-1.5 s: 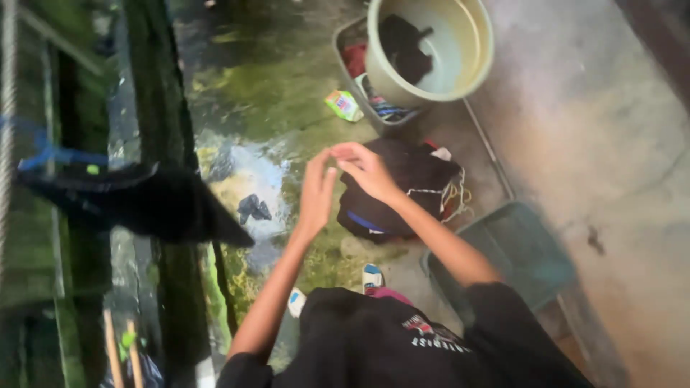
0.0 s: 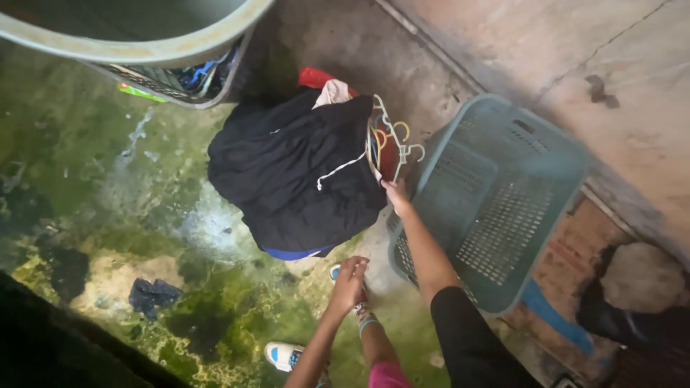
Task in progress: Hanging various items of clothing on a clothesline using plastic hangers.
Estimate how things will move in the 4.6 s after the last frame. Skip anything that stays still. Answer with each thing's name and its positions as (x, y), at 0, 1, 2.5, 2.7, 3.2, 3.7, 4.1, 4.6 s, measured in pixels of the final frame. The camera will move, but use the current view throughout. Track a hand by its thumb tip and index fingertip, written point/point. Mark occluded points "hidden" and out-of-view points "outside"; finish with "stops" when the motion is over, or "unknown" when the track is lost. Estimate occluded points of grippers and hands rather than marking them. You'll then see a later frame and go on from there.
black drawstring shorts on white hanger: (302, 172) (229, 193) (256, 189) (242, 192) (231, 194) (214, 210) outside hidden
beige garment on yellow hanger: (334, 94) (318, 163) (291, 170) (277, 178) (276, 194) (271, 215) (182, 285) outside
black garment on blue hanger: hidden hidden (314, 146) (318, 157) (322, 156) (297, 169) outside hidden
left hand: (362, 263)/(366, 260) (224, 235)/(236, 233) (293, 188)/(290, 189) (277, 189)/(279, 193) (257, 202)/(265, 206) (232, 225)/(249, 224) (128, 361)/(160, 331) outside
right hand: (384, 177)/(395, 172) (351, 186)/(349, 174) (335, 191)/(330, 186) (356, 179)/(369, 162) (356, 173)/(368, 163) (331, 189)/(336, 183) outside/(224, 363) outside

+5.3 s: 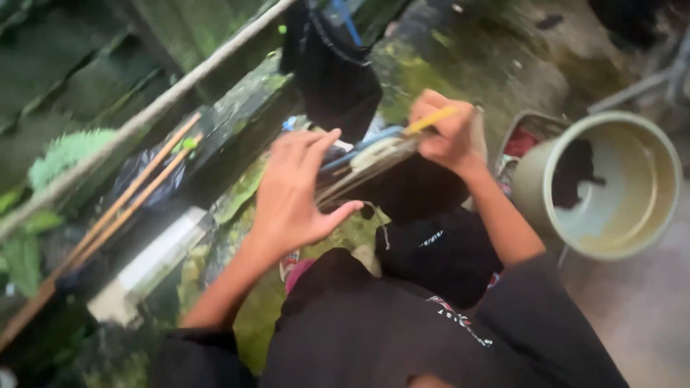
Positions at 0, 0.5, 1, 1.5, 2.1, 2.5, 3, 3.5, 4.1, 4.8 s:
black drawstring shorts on white hanger: (388, 178) (302, 225) (278, 187) (281, 197) (293, 199) (309, 153) (307, 150) (292, 133) (326, 115) (397, 80)
beige garment on yellow hanger: (383, 156) (302, 188) (273, 158) (280, 170) (279, 188) (292, 153) (312, 144) (287, 114) (332, 93) (387, 89)
black garment on blue hanger: (404, 189) (279, 255) (251, 201) (243, 200) (248, 198) (255, 170) (229, 116) (263, 107) (311, 110) (379, 85)
left hand: (363, 196)/(335, 129) (297, 139)/(301, 127) (258, 130)/(268, 123) (276, 149)/(263, 118) (284, 133)/(275, 107) (276, 79)/(242, 49) (254, 62)/(236, 48) (273, 63)/(276, 62) (334, 4)/(335, 13) (455, 184)/(454, 162)
right hand: (421, 123)/(417, 121) (289, 100)/(292, 87) (280, 79)/(289, 79) (288, 101)/(279, 88) (261, 109)/(255, 95) (249, 33)/(254, 27) (259, 50)/(252, 52) (282, 58)/(282, 33) (319, 104)/(342, 70) (456, 234)/(469, 227)

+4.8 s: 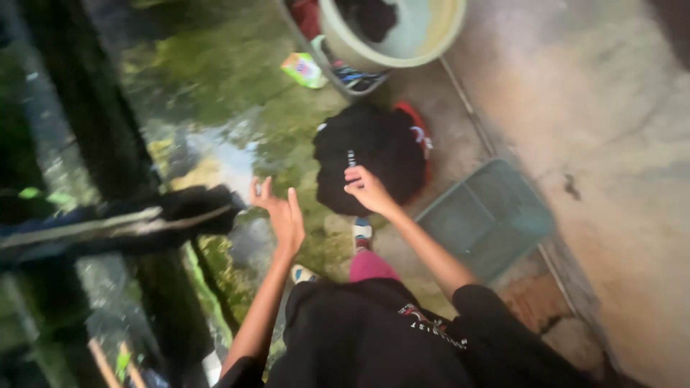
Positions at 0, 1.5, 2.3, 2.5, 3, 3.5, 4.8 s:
black lettered T-shirt on white hanger: (370, 156) (381, 160) (453, 120) (468, 116) (489, 138) (367, 301) outside
left hand: (291, 189)/(267, 179) (385, 198)/(383, 201) (414, 155)/(408, 154) (408, 145)/(413, 154) (425, 126)/(384, 96) outside outside
right hand: (347, 189)/(348, 172) (423, 168)/(430, 166) (471, 141)/(478, 140) (501, 139)/(502, 139) (603, 120)/(611, 115) (486, 103)/(489, 112) outside

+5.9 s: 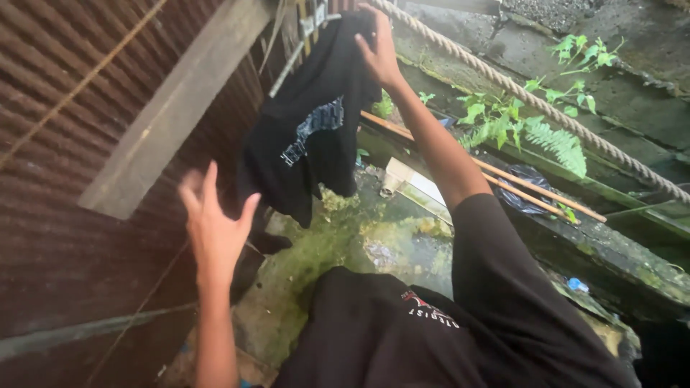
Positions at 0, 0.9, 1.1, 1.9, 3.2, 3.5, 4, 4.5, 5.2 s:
left hand: (250, 191)/(217, 166) (249, 169)/(239, 156) (251, 178)/(247, 163) outside outside outside outside outside outside
right hand: (362, 27)/(365, 16) (382, 59)/(385, 46) (403, 134)/(411, 110) outside outside outside outside outside outside

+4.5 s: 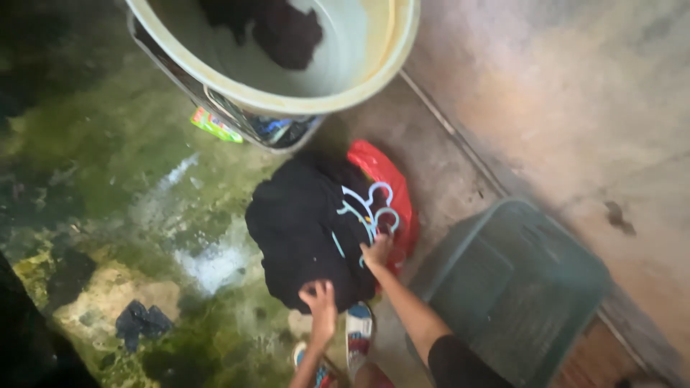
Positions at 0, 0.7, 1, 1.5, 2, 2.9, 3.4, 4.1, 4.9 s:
black garment on teal hanger: (307, 237) (316, 244) (356, 272) outside hidden hidden hidden hidden hidden
left hand: (327, 285)/(328, 282) (329, 296)/(321, 288) (296, 330)/(256, 312) unknown
right hand: (363, 243)/(378, 232) (339, 244)/(346, 243) (427, 247)/(436, 244) unknown

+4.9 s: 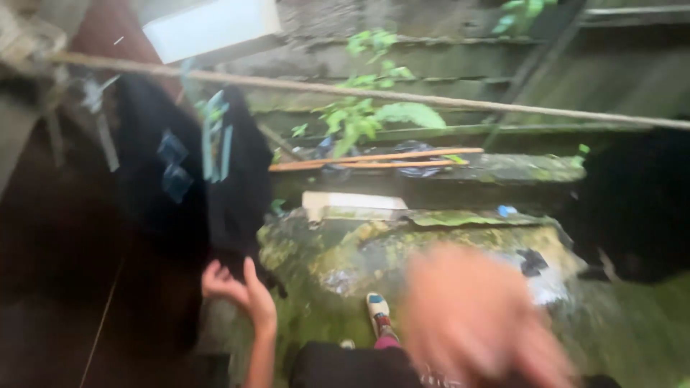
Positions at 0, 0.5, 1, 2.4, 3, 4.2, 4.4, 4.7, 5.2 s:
left hand: (247, 260)/(216, 264) (360, 263)/(340, 252) (583, 298)/(573, 281) outside outside outside outside outside outside

